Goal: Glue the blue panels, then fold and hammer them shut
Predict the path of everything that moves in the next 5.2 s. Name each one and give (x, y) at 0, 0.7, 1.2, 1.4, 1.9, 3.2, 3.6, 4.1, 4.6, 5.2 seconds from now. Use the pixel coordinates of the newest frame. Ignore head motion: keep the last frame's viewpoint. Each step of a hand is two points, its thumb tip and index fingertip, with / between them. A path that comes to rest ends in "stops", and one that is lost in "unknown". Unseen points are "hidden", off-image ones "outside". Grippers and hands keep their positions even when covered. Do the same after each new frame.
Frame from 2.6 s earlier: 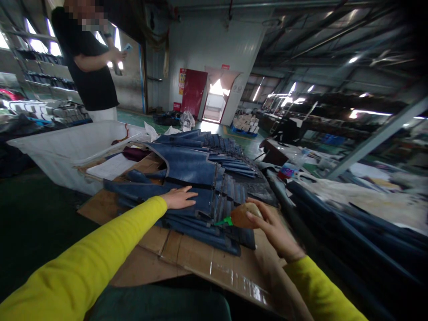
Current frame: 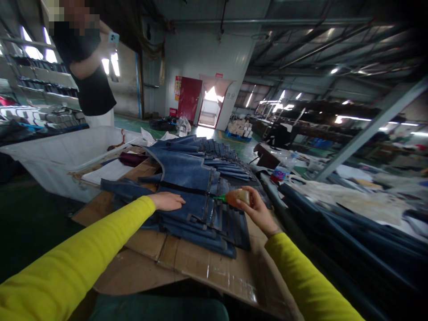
amber glue bottle with green nozzle: (236, 198) (235, 186) (235, 179) (234, 178) (264, 201) (274, 218) stops
right hand: (238, 201)/(242, 188) (236, 188)/(240, 178) (234, 181)/(239, 172) (234, 179)/(239, 170) (268, 197)/(258, 197) (221, 189)/(220, 191) (218, 191)/(217, 192) stops

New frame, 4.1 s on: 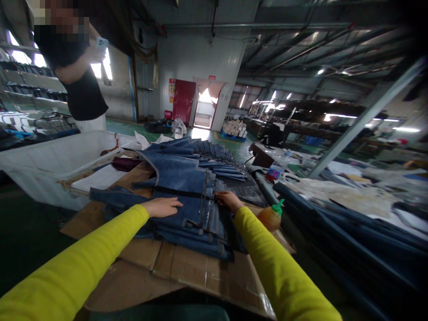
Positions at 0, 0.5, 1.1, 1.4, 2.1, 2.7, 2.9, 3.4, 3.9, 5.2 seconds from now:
amber glue bottle with green nozzle: (270, 218) (270, 218) (270, 218) (270, 218) (271, 217) (265, 219) (266, 211) (242, 181) (233, 177) (234, 182)
right hand: (215, 192)/(214, 195) (214, 192)/(214, 194) (212, 191)/(213, 192) (216, 193)/(215, 194) (262, 219)/(272, 212) (265, 227)/(270, 214) (270, 211)/(271, 208) (242, 179)/(247, 171) (234, 176)/(238, 167) (234, 178)/(236, 173)

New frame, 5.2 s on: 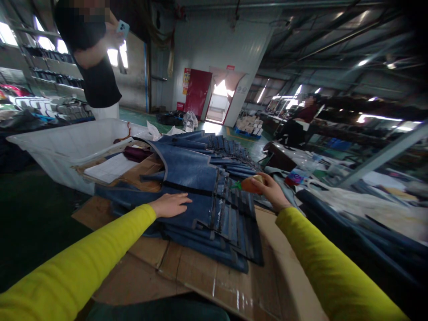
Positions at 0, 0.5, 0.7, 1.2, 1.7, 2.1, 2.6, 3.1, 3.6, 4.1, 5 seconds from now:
amber glue bottle with green nozzle: (252, 185) (254, 192) (255, 196) (258, 205) (259, 215) (263, 229) (262, 234) (260, 227) (258, 216) (256, 205) (249, 182)
right hand: (252, 179)/(255, 174) (256, 186)/(256, 182) (258, 189)/(256, 186) (263, 197)/(259, 192) (266, 209)/(260, 199) (270, 223)/(264, 209) (271, 234)/(266, 215) (268, 230)/(266, 212) (265, 220)/(264, 204) (260, 207)/(262, 195) (249, 183)/(254, 174)

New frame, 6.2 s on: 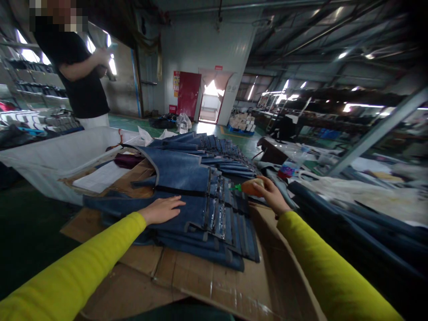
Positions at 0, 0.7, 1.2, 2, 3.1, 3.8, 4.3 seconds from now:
amber glue bottle with green nozzle: (252, 187) (254, 196) (257, 202) (261, 212) (268, 237) (261, 223) (258, 212)
right hand: (254, 184)/(255, 177) (258, 190)/(257, 184) (263, 198)/(259, 189) (269, 211)/(266, 199) (276, 241)/(271, 221) (268, 228)/(266, 210) (263, 215)/(264, 200)

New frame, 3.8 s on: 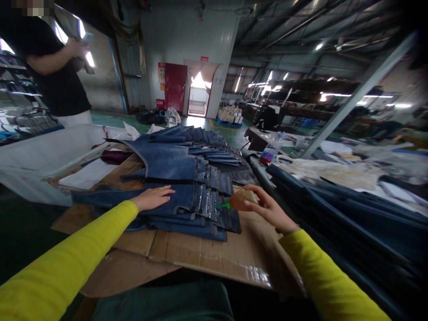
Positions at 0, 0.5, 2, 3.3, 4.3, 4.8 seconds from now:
amber glue bottle with green nozzle: (241, 200) (239, 192) (234, 175) (240, 178) (249, 196) (253, 211)
right hand: (246, 203)/(244, 189) (242, 193)/(243, 181) (236, 173)/(238, 166) (242, 174)/(243, 168) (253, 190)/(249, 182) (259, 207)/(254, 196)

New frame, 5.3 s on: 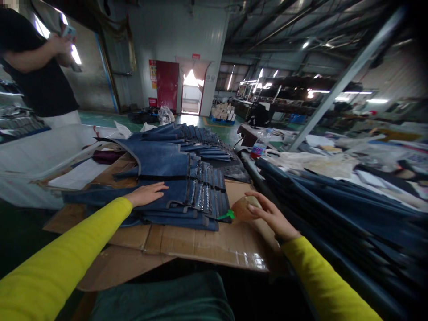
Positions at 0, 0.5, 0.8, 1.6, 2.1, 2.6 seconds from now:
amber glue bottle with green nozzle: (244, 210) (238, 194) (241, 202) (232, 179) (228, 169) (231, 172)
right hand: (250, 206)/(246, 194) (242, 195)/(243, 184) (246, 202)/(244, 189) (235, 180)/(236, 171) (228, 169)/(231, 162) (233, 168)/(234, 162)

